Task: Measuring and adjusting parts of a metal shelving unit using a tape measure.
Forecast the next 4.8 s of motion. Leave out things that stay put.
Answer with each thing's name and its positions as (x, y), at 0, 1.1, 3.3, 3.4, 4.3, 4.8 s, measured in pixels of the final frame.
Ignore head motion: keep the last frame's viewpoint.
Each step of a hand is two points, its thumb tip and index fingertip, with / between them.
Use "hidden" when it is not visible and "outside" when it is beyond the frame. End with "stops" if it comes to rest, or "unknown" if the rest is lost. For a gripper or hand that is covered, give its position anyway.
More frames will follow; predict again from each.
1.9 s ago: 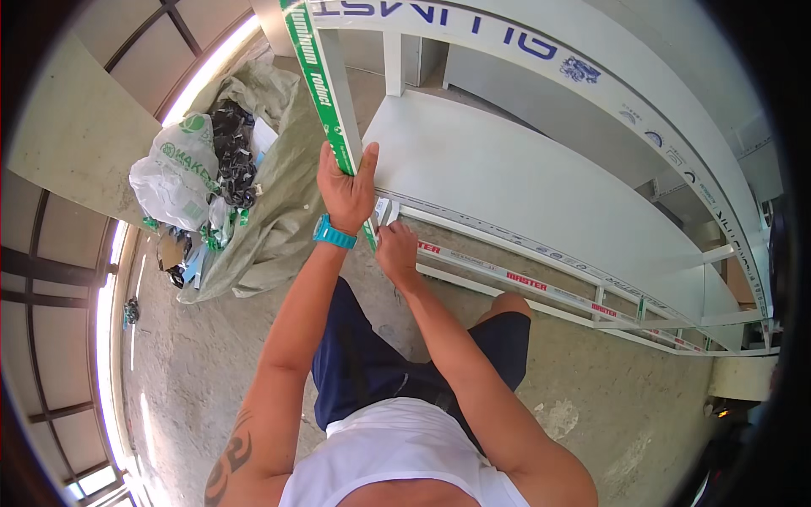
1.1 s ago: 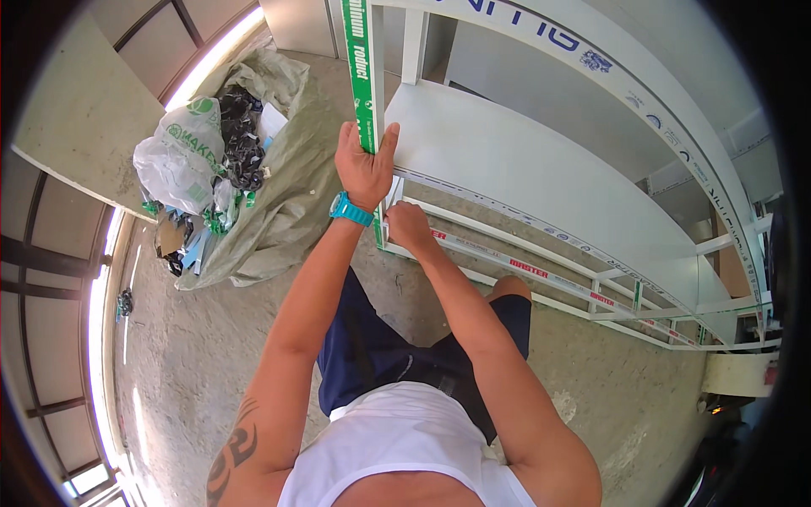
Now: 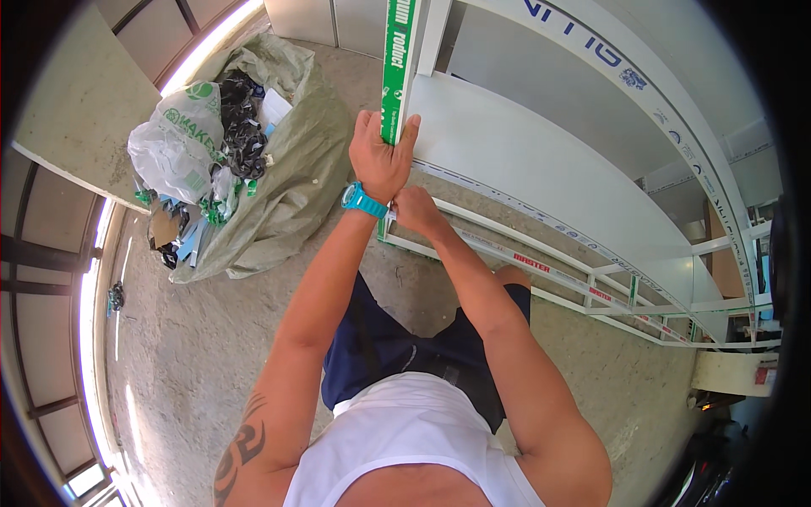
left hand: (414, 122)/(398, 132) (417, 122)/(399, 132) (390, 134)/(378, 145) (438, 106)/(413, 119) (411, 124)/(395, 134) (410, 124)/(396, 132)

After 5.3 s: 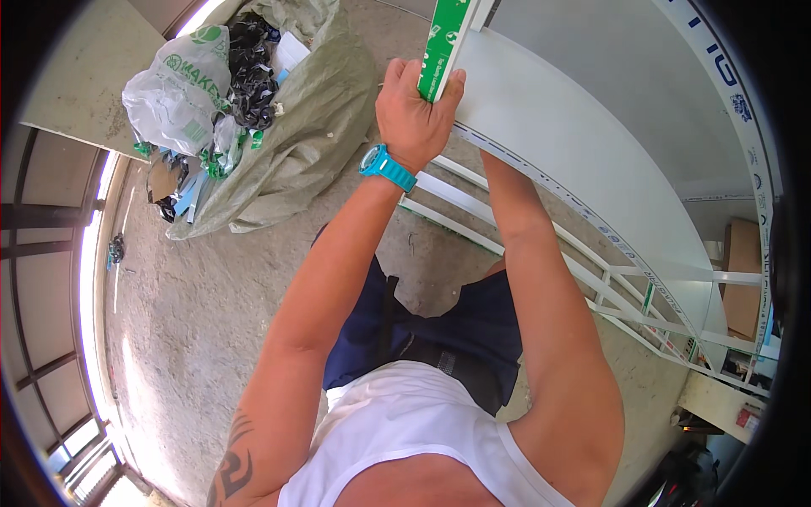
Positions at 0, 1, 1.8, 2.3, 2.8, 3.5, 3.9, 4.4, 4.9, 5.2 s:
protective film strip with red print and black backing: hidden hidden (526, 223) outside (612, 482) (550, 252) (524, 242) (492, 230) (463, 219) (461, 212)
left hand: (459, 74)/(440, 86) (459, 75)/(438, 85) (441, 73)/(422, 86) (452, 85)/(437, 91) (464, 73)/(432, 91) (457, 70)/(430, 90) (454, 72)/(438, 78) (450, 71)/(434, 77) stops
right hand: (541, 91)/(516, 61) (509, 91)/(488, 65) (552, 212)/(552, 204) unknown

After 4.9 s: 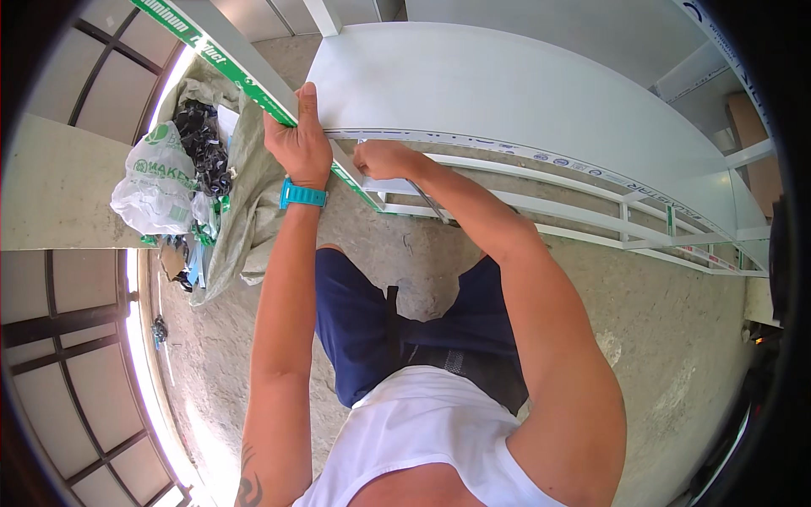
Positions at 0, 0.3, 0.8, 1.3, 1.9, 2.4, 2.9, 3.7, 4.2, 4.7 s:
protective film strip with red print and black backing: (431, 205) (425, 199) (428, 204) (431, 210) (421, 185) (423, 203) (424, 191) (416, 203) (419, 204) (423, 197)
right hand: (367, 172)/(363, 170) (364, 173)/(361, 173) (364, 169)/(362, 171) (365, 172)/(364, 173) (365, 156)/(358, 152) (366, 171)/(362, 169) stops

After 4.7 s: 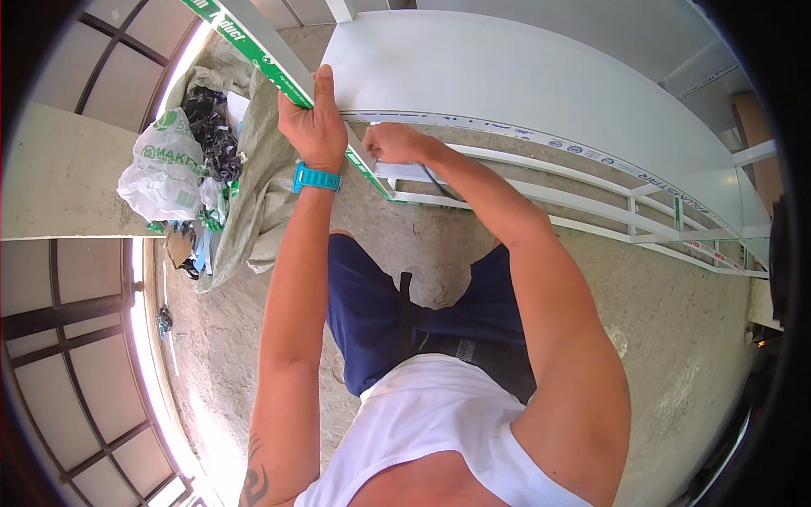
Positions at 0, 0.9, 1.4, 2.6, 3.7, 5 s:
protective film strip with red print and black backing: (436, 184) (436, 185) (490, 181) (443, 183) (439, 193) (432, 177)
right hand: (377, 152)/(376, 154) (376, 156)/(374, 151) (367, 143)/(371, 145) (408, 140)/(421, 149) (381, 160)/(383, 156) (386, 160)/(386, 156)

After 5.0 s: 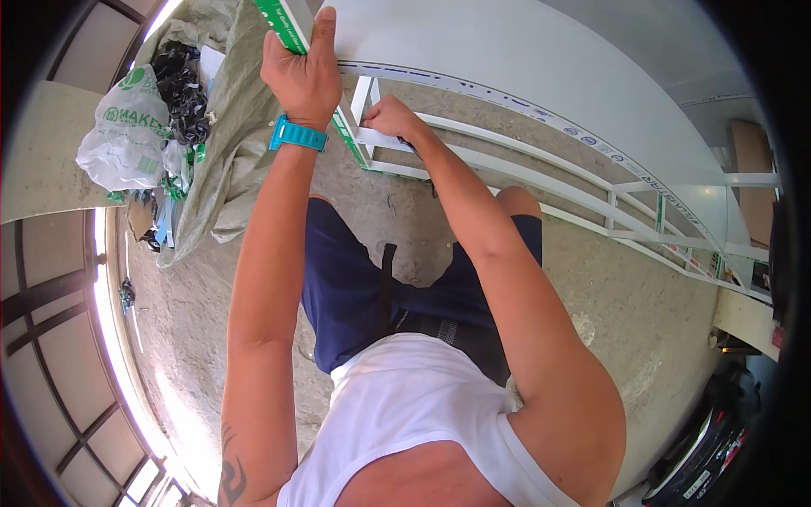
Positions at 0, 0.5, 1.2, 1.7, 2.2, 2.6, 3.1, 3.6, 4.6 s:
left hand: (324, 13)/(316, 25) (315, 17)/(308, 29) (318, 13)/(307, 24) (363, 89)/(325, 61) (336, 114)/(320, 83) stops

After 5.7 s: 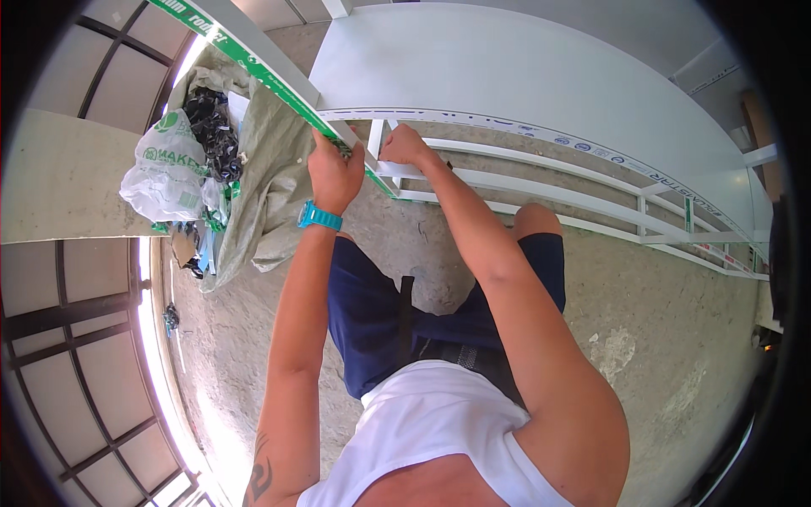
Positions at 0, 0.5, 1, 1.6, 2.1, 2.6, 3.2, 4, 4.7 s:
protective film strip with red print and black backing: (447, 166) (442, 182) (464, 200) (390, 212) (417, 205) (353, 202) hidden hidden hidden
left hand: (356, 148)/(340, 125) (358, 147)/(336, 118) (384, 171)/(322, 141) (390, 200)/(386, 177) (439, 235)/(437, 217) (353, 199)/(368, 193) (160, 125)/(153, 129) (323, 137)/(317, 91) (361, 114)/(363, 107)
right hand: (383, 157)/(386, 156) (403, 147)/(407, 146) (460, 164)/(457, 173) (410, 235)/(406, 204) (421, 188)/(413, 165) (370, 215)/(366, 215) (405, 167)/(413, 164) (408, 145)/(414, 152) (399, 105)/(404, 101)

